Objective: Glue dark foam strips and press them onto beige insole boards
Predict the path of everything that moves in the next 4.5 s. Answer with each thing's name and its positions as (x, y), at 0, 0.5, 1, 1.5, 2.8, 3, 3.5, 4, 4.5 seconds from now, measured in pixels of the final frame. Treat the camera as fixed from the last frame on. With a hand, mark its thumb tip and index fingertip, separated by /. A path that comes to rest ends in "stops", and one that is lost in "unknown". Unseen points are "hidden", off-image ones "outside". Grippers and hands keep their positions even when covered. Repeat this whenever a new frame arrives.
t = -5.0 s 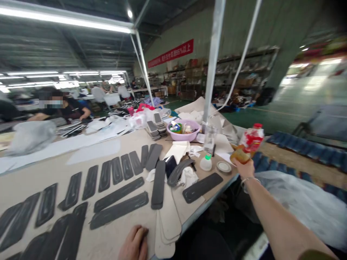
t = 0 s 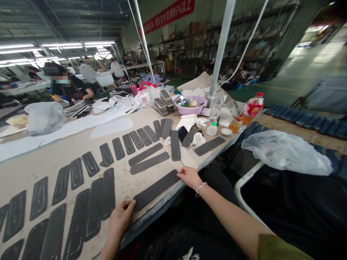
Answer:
right hand: (179, 175)/(180, 175) (178, 174)/(181, 176) (177, 174)/(181, 176) (178, 174)/(180, 176) (178, 174)/(180, 176) (178, 174)/(180, 176) (177, 174)/(179, 177) (157, 196)/(156, 181) (165, 188)/(165, 173)

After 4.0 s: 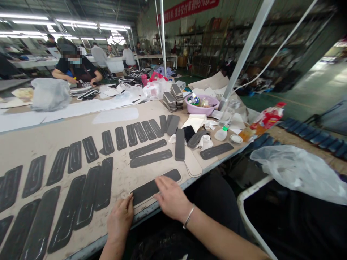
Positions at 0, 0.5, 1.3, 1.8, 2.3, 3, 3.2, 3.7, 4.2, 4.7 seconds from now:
dark foam strip: (155, 187) (153, 187) (158, 185) (157, 185) (156, 186) (154, 187) (154, 187) (151, 186) (153, 174) (154, 172)
beige insole board: (151, 197) (151, 197) (151, 197) (151, 197) (151, 197) (156, 194) (157, 193) (157, 191) (157, 179) (157, 178)
left hand: (131, 200)/(131, 195) (131, 199)/(131, 195) (138, 190)/(139, 186) (137, 190)/(138, 186) (133, 208)/(137, 198) (135, 207)/(136, 199) (132, 204)/(132, 197) (134, 195)/(135, 189) (140, 177)/(140, 172) (150, 187)/(154, 180)
right hand: (156, 197)/(156, 180) (165, 188)/(166, 172) (175, 171)/(173, 169) (174, 170)/(173, 171) (175, 172)/(174, 166) unknown

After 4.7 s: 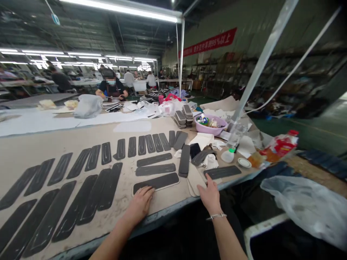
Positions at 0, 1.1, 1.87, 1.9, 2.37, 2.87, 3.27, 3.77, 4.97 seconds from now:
dark foam strip: (110, 186) (110, 186) (111, 183) (111, 182) (116, 179) (146, 211) (158, 202) (162, 200) (163, 200)
beige insole board: (196, 179) (155, 204) (156, 200) (156, 200) (165, 202) stops
left hand: (151, 197)/(155, 191) (137, 227)/(142, 218) (105, 209)/(106, 212) (105, 208)/(106, 213) (99, 192)/(98, 190) unknown
right hand: (200, 184)/(206, 174) (180, 188)/(181, 182) (178, 198)/(173, 192) (178, 198)/(173, 193) (176, 196)/(173, 190) (182, 194)/(179, 193) (188, 190)/(187, 186) stops

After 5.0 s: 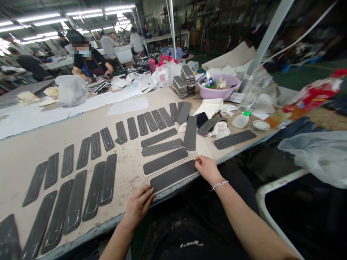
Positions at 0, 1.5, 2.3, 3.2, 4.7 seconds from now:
dark foam strip: (173, 175) (171, 176) (173, 175) (173, 176) (162, 165)
beige insole board: (175, 182) (175, 182) (175, 182) (175, 182) (168, 172)
left hand: (151, 196)/(154, 190) (152, 197)/(155, 191) (153, 195)/(154, 191) (153, 197)/(155, 192) (139, 169)/(136, 167)
right hand: (197, 162)/(195, 161) (197, 162)/(197, 158) (199, 160)/(197, 157) (169, 193)/(169, 173) (201, 165)/(204, 153)

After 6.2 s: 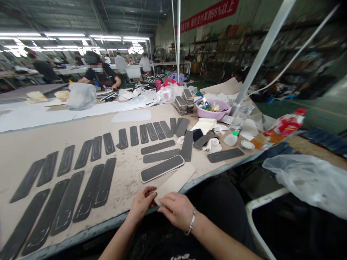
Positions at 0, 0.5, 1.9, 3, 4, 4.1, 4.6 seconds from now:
dark foam strip: (105, 182) (108, 180) (154, 193) (168, 186) stops
beige insole board: (175, 182) (165, 186) (168, 193) stops
left hand: (158, 190)/(158, 188) (112, 201)/(114, 200) (139, 194)/(141, 193) (145, 189)/(142, 193) (147, 201)/(150, 195) stops
right hand: (163, 207)/(161, 201) (178, 189)/(177, 180) (191, 179)/(188, 179) (190, 177)/(192, 177) stops

